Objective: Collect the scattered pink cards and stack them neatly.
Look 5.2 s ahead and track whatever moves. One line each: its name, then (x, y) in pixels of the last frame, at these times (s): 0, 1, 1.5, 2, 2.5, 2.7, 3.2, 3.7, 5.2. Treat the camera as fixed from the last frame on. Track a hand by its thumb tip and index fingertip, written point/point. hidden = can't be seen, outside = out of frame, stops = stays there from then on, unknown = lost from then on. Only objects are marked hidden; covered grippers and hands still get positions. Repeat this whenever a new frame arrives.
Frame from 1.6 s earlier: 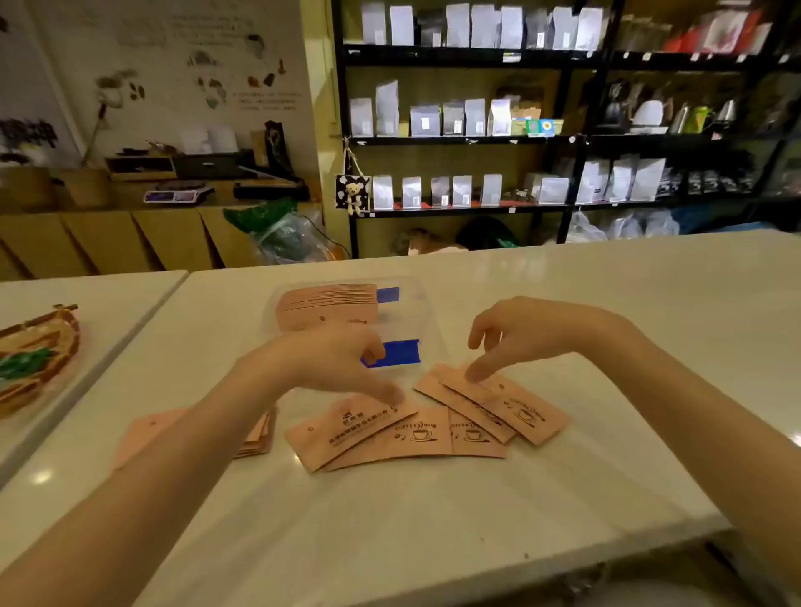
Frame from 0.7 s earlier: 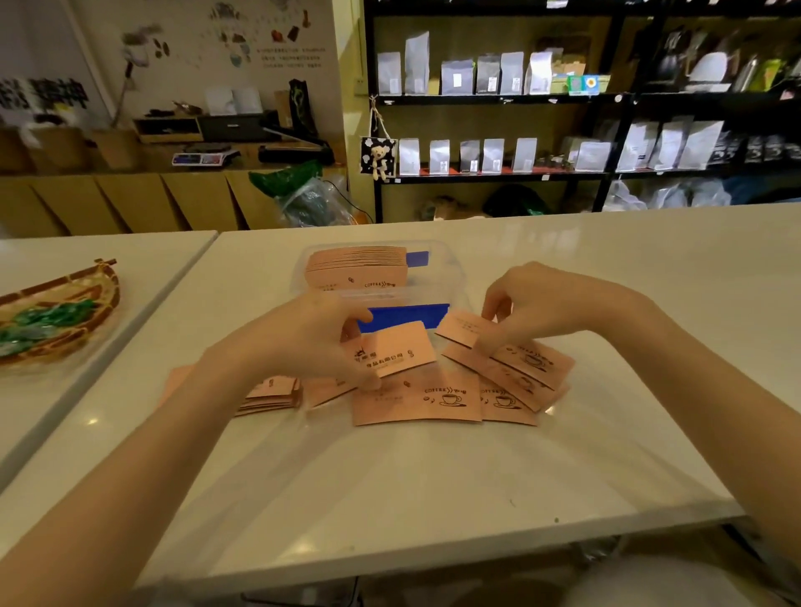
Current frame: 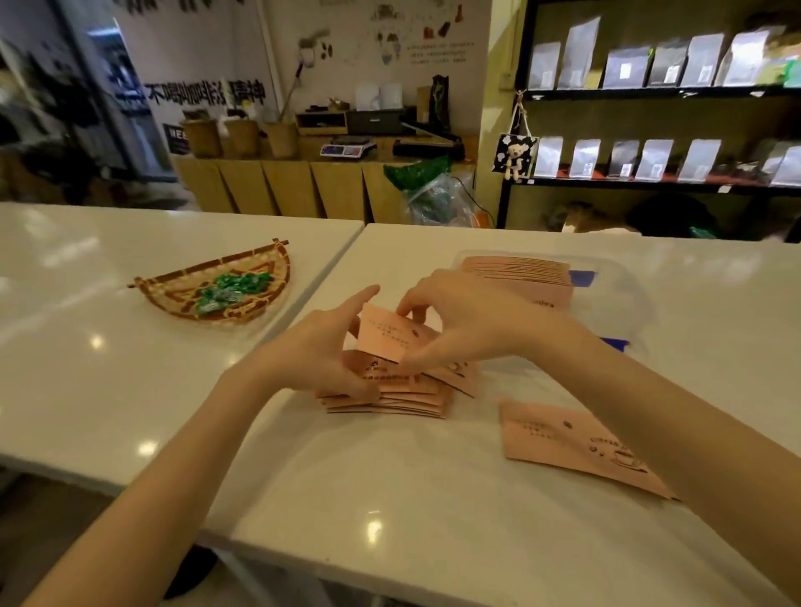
pink card with coffee cup print: (417, 348) (402, 360) (394, 365) (394, 365) hidden hidden hidden hidden hidden
pink card with coffee cup print: (579, 444) (579, 444) (577, 442) (576, 429) (486, 372) (443, 357) (380, 368) hidden hidden
pink card with coffee cup print: (706, 445) (706, 445) (719, 441) (725, 421) (666, 385) (565, 350) (409, 344) (400, 354) (414, 359)
pink card with coffee cup print: (663, 471) (663, 471) (663, 471) (663, 471) (663, 471) (663, 471) (663, 471) (663, 471) (614, 438)
left hand: (383, 394)/(385, 282) (565, 389)/(568, 251) (587, 476)/(594, 392) (580, 464)/(582, 394) (486, 406)/(492, 340) (446, 385)/(445, 326) (384, 381)/(378, 321) (397, 379)/(394, 296) (612, 466)/(609, 402)
right hand: (387, 360)/(382, 311) (525, 352)/(519, 277) (669, 445)/(680, 382) (689, 425)/(693, 383) (635, 392)/(619, 348) (543, 361)/(528, 314) (402, 360)/(397, 316) (393, 371)/(389, 318) (672, 492)/(650, 421)

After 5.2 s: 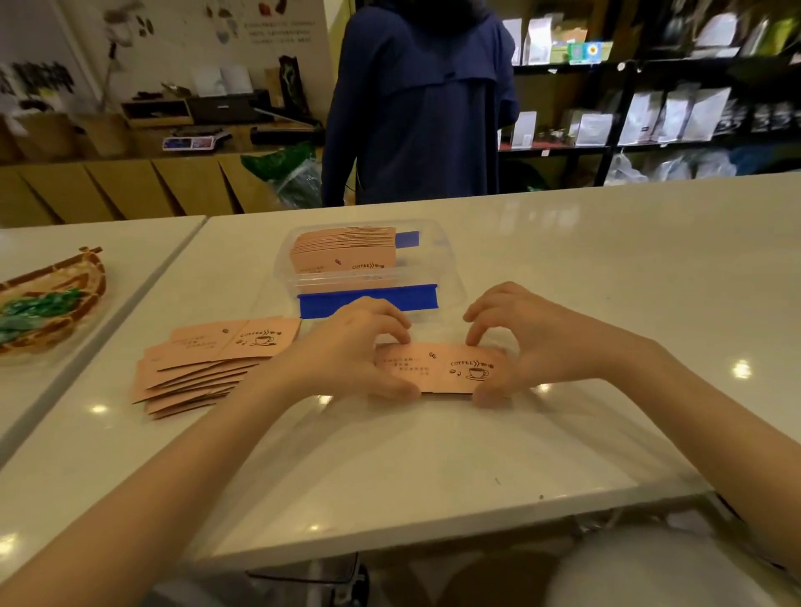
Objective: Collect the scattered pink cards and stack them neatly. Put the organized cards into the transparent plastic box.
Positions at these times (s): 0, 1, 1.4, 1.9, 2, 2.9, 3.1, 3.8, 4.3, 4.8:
pink card with coffee cup print: (441, 368) (252, 354) (258, 362) (266, 375) (266, 376) (253, 382) (270, 388) (391, 359) (392, 376) (399, 368)
stack of pink cards: (213, 369) (213, 369) (213, 369) (219, 362) (219, 362) (199, 362) (224, 367) (377, 331) (377, 335) (383, 329)
left hand: (425, 389)/(424, 338) (188, 369)/(198, 324) (191, 352)/(200, 302) (198, 367)/(201, 345) (199, 368)/(202, 349) (185, 394)/(194, 347) (203, 390)/(202, 341) (356, 350)/(362, 310) (355, 371)/(358, 326) (381, 359)/(359, 324)
right hand: (467, 395)/(455, 345) (234, 357)/(235, 326) (229, 341)/(225, 307) (240, 352)/(248, 336) (237, 353)/(246, 341) (229, 365)/(223, 330) (260, 386)/(263, 346) (400, 351)/(389, 310) (421, 370)/(413, 313) (398, 361)/(406, 311)

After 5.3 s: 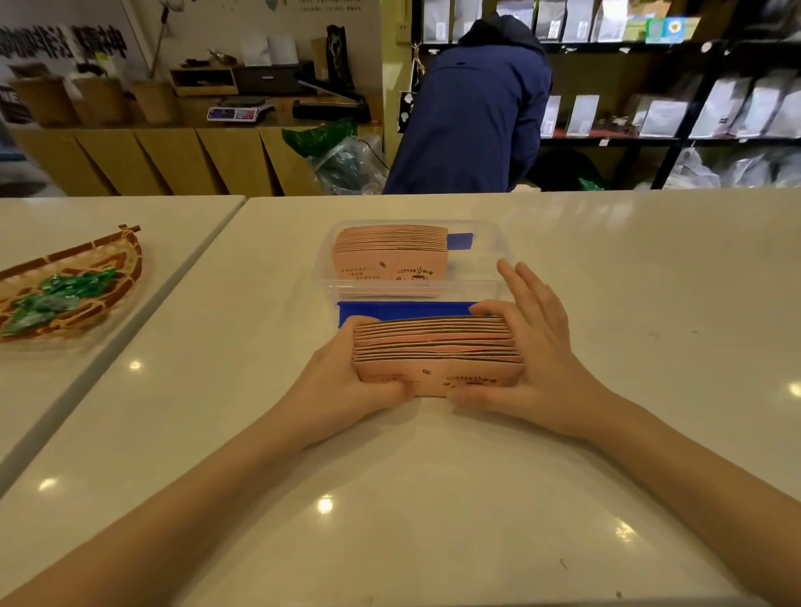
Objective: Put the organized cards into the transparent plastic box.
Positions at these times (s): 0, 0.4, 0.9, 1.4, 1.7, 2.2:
pink card with coffee cup print: (436, 378) (436, 374) (433, 376) (402, 277) (387, 249) (389, 285)
stack of pink cards: (436, 357) (436, 357) (433, 358) (400, 259) (385, 234) (387, 268)
left hand: (424, 389)/(416, 319) (396, 373)/(406, 327) (392, 380)/(402, 332) (349, 276)/(360, 236) (344, 242)/(348, 215) (352, 282)/(349, 261)
right hand: (455, 393)/(460, 303) (476, 374)/(481, 331) (470, 378)/(473, 334) (453, 269)/(447, 243) (423, 234)/(425, 213) (414, 279)/(425, 264)

